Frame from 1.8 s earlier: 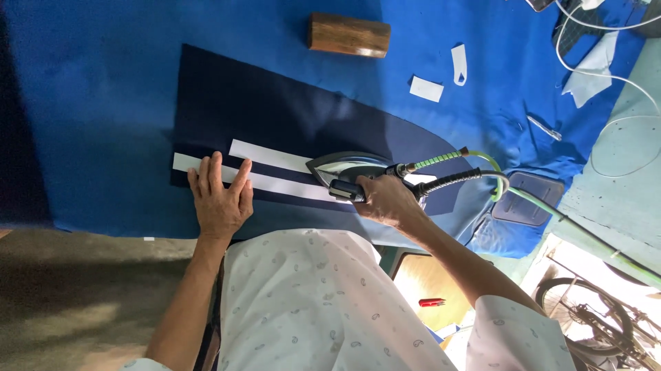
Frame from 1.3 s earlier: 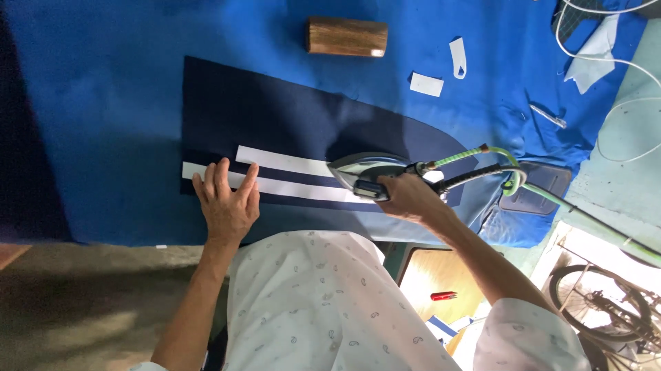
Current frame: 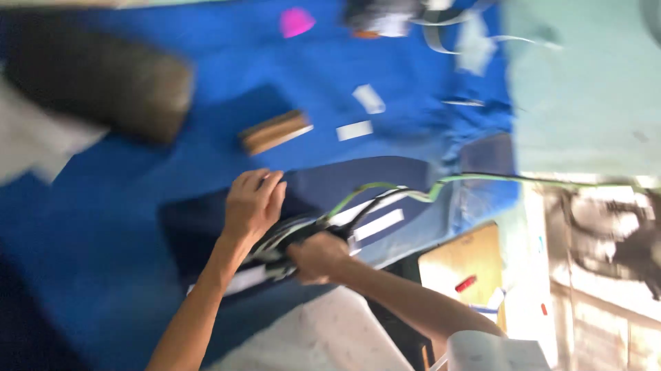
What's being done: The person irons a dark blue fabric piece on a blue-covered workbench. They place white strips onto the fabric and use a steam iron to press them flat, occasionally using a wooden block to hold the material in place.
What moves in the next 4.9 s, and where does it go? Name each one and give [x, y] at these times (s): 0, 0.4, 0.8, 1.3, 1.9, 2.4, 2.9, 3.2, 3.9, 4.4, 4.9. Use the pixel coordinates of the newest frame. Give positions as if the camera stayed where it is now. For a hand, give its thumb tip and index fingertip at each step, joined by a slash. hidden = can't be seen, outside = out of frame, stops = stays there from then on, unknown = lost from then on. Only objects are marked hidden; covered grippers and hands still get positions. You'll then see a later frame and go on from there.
steam iron: [294, 245] [308, 242] [301, 240] [297, 241] [296, 244] [290, 245] [287, 245] [288, 245] [287, 245] [280, 247] [274, 248]
short white rectangular strip: [354, 131] [360, 127] [332, 181] [229, 278] [215, 274] [219, 263] stops
left hand: [283, 184]/[282, 174] [346, 132]/[348, 123] [315, 173]/[316, 171] [225, 286]/[217, 262] [212, 275]/[212, 275] [214, 264]/[212, 267] stops
right hand: [300, 274]/[301, 260] [302, 262]/[308, 259] [297, 276]/[299, 259] [297, 275]/[299, 254] [299, 271]/[300, 260] [291, 279]/[297, 267] [292, 280]/[297, 268] [289, 281]/[297, 270] [290, 281]/[298, 269] [283, 283]/[293, 269] [281, 281]/[285, 272]

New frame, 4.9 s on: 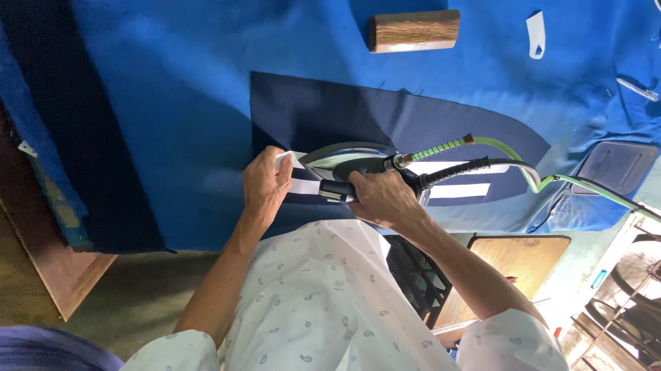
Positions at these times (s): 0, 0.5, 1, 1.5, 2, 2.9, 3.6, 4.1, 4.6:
steam iron: [356, 167] [358, 165] [358, 165] [358, 165] [358, 166] [358, 165] [345, 165] [299, 156] [297, 162]
left hand: [290, 158]/[286, 161] [256, 160]/[253, 155] [255, 171]/[269, 159] [271, 165]/[264, 156] [267, 160]/[260, 156] [266, 162]/[258, 164] [264, 162]/[257, 164] [237, 148]/[233, 156] [397, 75]/[428, 26]
right hand: [350, 203]/[359, 196] [352, 203]/[359, 194] [354, 205]/[359, 194] [349, 204]/[361, 196] [348, 204]/[361, 196] [353, 205]/[362, 196] [341, 202]/[349, 187] [295, 191]/[299, 176] [281, 187]/[282, 186]

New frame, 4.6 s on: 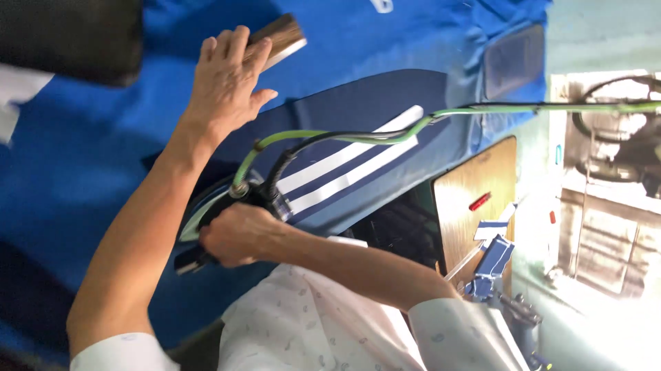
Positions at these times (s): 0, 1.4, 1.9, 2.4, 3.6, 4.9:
steam iron: [227, 214] [223, 211] [223, 207] [225, 210] [210, 230] [210, 230]
wooden block: [271, 45] hidden [81, 269] [83, 274] [81, 281] [78, 279]
right hand: [223, 245]/[225, 242] [214, 236]/[216, 238] [205, 239]/[211, 239] [216, 241]/[222, 237] [214, 256]/[217, 238] [212, 251]/[215, 235]

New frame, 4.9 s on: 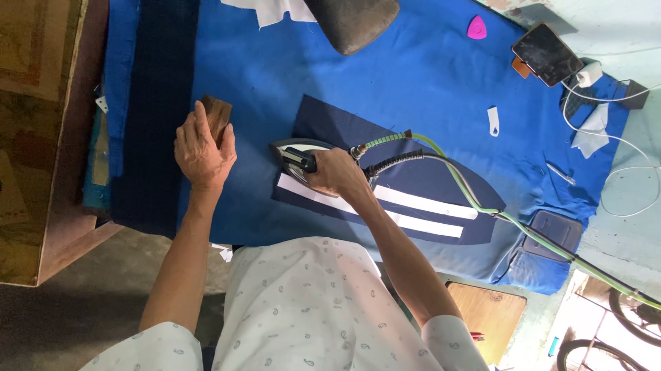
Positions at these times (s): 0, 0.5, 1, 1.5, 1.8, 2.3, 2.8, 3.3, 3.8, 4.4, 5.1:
wooden block: [212, 124] [211, 124] [211, 123] [212, 122] [211, 122] [213, 120] [213, 118] [214, 120] [214, 118] [213, 115] [223, 113]
left hand: [229, 124]/[198, 102] [228, 122]/[198, 102] [228, 122]/[198, 102] [228, 122]/[198, 101] [227, 122]/[197, 101] [230, 123]/[199, 100] [229, 122]/[199, 100] [229, 121]/[199, 99] [230, 120]/[199, 97] [229, 118]/[198, 96] [233, 126]/[212, 92]
right hand: [304, 178]/[310, 172] [303, 177]/[310, 172] [302, 177]/[311, 172] [303, 177]/[311, 171] [304, 174]/[309, 170] [305, 177]/[310, 170] [305, 176]/[311, 171] [304, 176]/[311, 171] [301, 175]/[310, 169] [317, 186]/[324, 180] [303, 178]/[310, 176]

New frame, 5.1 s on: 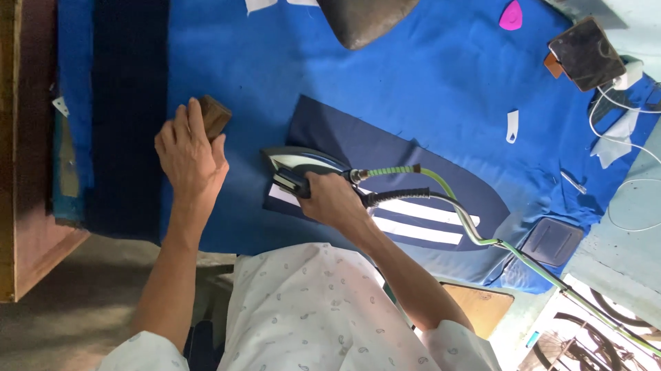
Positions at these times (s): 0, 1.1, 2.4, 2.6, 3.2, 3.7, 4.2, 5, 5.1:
steam iron: [310, 175] [395, 210] [393, 204] [393, 204] [395, 211] [389, 200] [382, 202] [431, 216] [443, 216]
wooden block: [207, 124] [323, 172] [329, 178] [329, 178] [311, 170] [296, 167] [297, 165] [349, 198] [352, 190]
left hand: [219, 136]/[192, 102] [342, 187]/[351, 162] [351, 189]/[358, 165] [350, 189]/[358, 166] [331, 179]/[332, 150] [319, 169]/[311, 141] [320, 170]/[310, 140] [366, 212]/[381, 190] [370, 206]/[378, 179]
right hand: [297, 200]/[305, 194] [390, 242]/[393, 229] [384, 228]/[389, 218] [384, 228]/[389, 219] [384, 233]/[389, 222] [382, 225]/[387, 214] [370, 226]/[371, 214] [427, 237]/[427, 229] [438, 233]/[440, 226]

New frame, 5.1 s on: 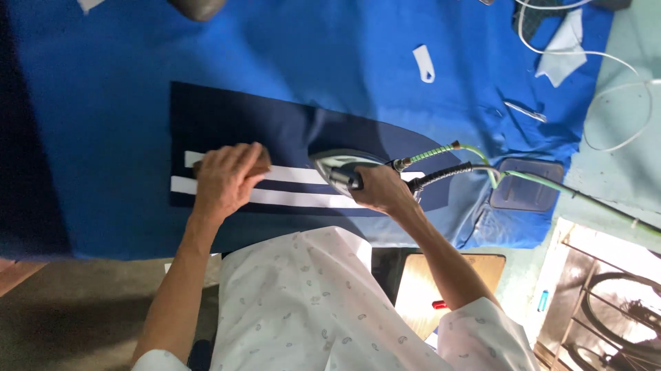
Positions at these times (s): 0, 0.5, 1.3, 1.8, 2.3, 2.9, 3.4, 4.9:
wooden block: [233, 163] [252, 161] stops
left hand: [263, 177]/[260, 146] [282, 169]/[274, 141] stops

